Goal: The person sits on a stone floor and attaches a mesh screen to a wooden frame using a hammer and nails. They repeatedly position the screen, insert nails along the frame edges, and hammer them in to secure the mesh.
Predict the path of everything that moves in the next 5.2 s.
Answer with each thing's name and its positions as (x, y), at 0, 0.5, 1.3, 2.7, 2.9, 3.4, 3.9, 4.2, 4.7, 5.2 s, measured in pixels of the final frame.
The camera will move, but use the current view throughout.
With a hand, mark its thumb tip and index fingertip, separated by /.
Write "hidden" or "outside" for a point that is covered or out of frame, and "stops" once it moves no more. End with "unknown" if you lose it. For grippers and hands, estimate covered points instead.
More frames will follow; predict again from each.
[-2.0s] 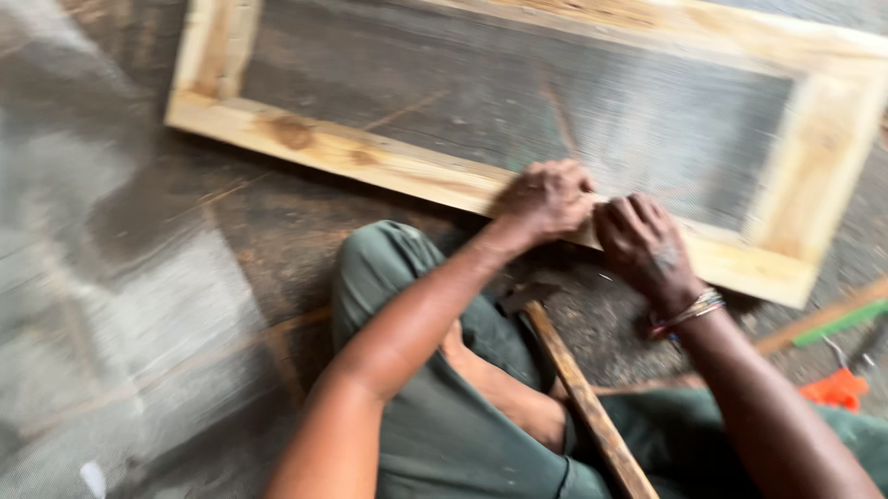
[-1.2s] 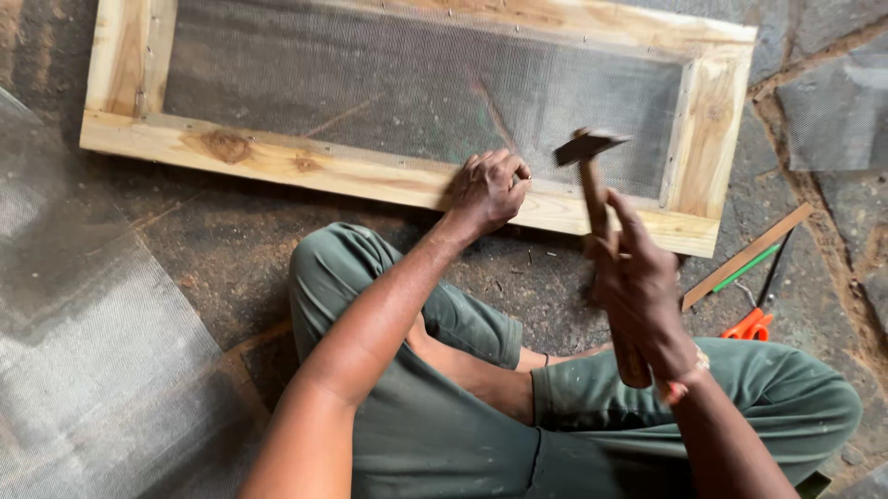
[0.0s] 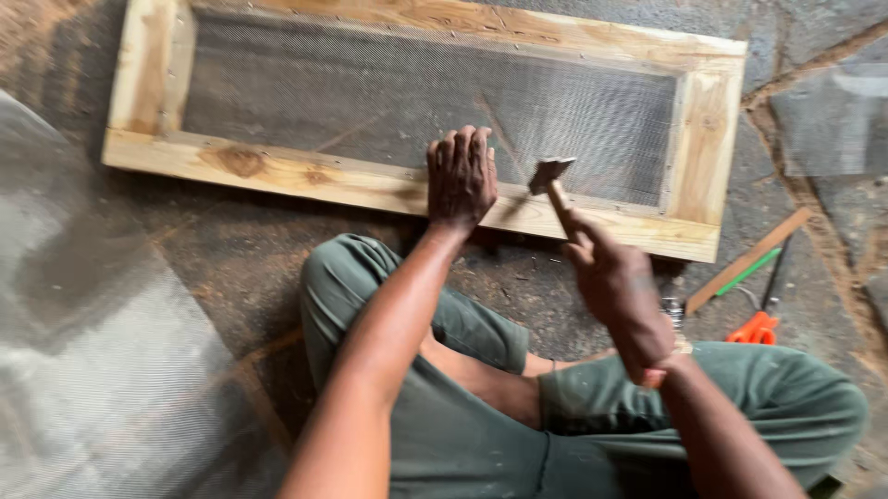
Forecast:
wooden-handled hammer: (577, 243) (576, 238) (603, 233) (599, 249) (587, 237) (585, 223) (581, 234) (568, 305) (521, 345) (519, 338)
left hand: (487, 149)/(479, 127) (484, 141)/(474, 119) (478, 137)/(470, 114) (479, 134)/(469, 111) (478, 134)/(470, 112) (477, 133)/(468, 110) (475, 130)/(466, 108) (487, 116)/(478, 90) (585, 110)/(576, 52) (566, 98)/(547, 30)
right hand: (572, 247)/(576, 216) (574, 235)/(581, 205) (575, 216)/(569, 193) (576, 231)/(566, 202) (564, 218)/(552, 185) (574, 232)/(564, 188) (568, 239)/(561, 202) (547, 281)/(548, 246) (484, 315)/(485, 278) (488, 312)/(495, 277)

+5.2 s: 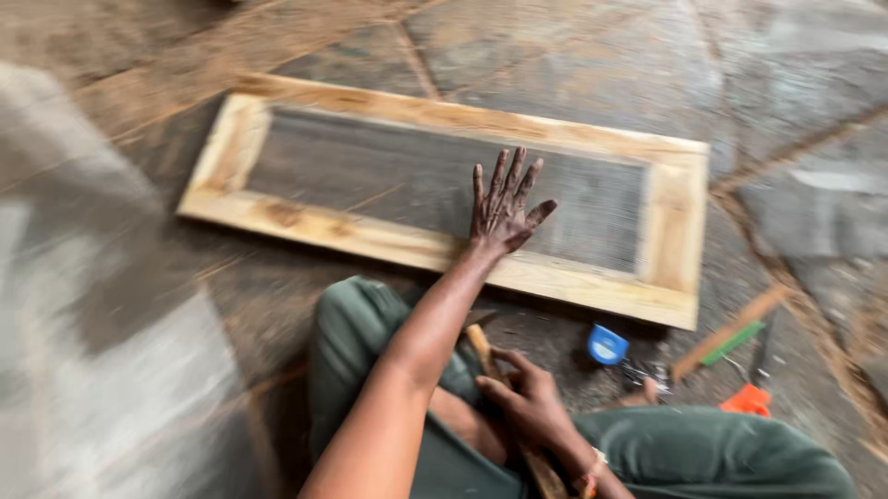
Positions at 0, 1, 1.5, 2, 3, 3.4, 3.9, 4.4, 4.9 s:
wooden-handled hammer: (508, 405) (481, 383) stops
wooden frame with mesh screen: (447, 191) (445, 220) (442, 225) (427, 194) (445, 186) stops
small metal nail: hidden hidden hidden hidden hidden hidden (523, 331) (502, 313) (477, 258)
left hand: (547, 204)/(529, 157) (227, 207)/(182, 211) (214, 241)/(189, 236) (243, 223)/(211, 207) (399, 210)/(388, 200) (399, 212)/(389, 204) (431, 237)/(430, 235) (497, 308)/(500, 303) (476, 260)/(475, 260)
right hand: (483, 382)/(491, 352) (616, 336)/(671, 288) (646, 333)/(708, 294) (699, 303)/(717, 295) (642, 337)/(644, 340) (539, 323)/(538, 318) (529, 320)/(527, 317) (503, 314)/(503, 312) (495, 317)/(499, 311)

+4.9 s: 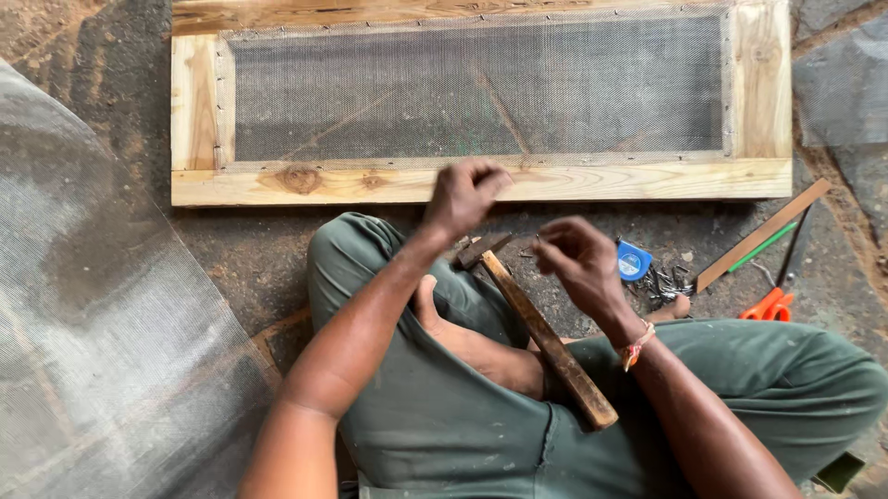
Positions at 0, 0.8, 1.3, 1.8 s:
wooden-handled hammer: (541, 330) (536, 322) (589, 158) (591, 110)
small metal nail: (508, 179) (496, 154) (502, 151) (495, 155)
left hand: (507, 182)/(505, 181) (496, 149)/(487, 155) (500, 148)/(490, 157) (495, 154)/(487, 162)
right hand: (534, 247)/(536, 239) (501, 302)/(507, 282) (587, 171)/(584, 139) (566, 123)/(553, 109)

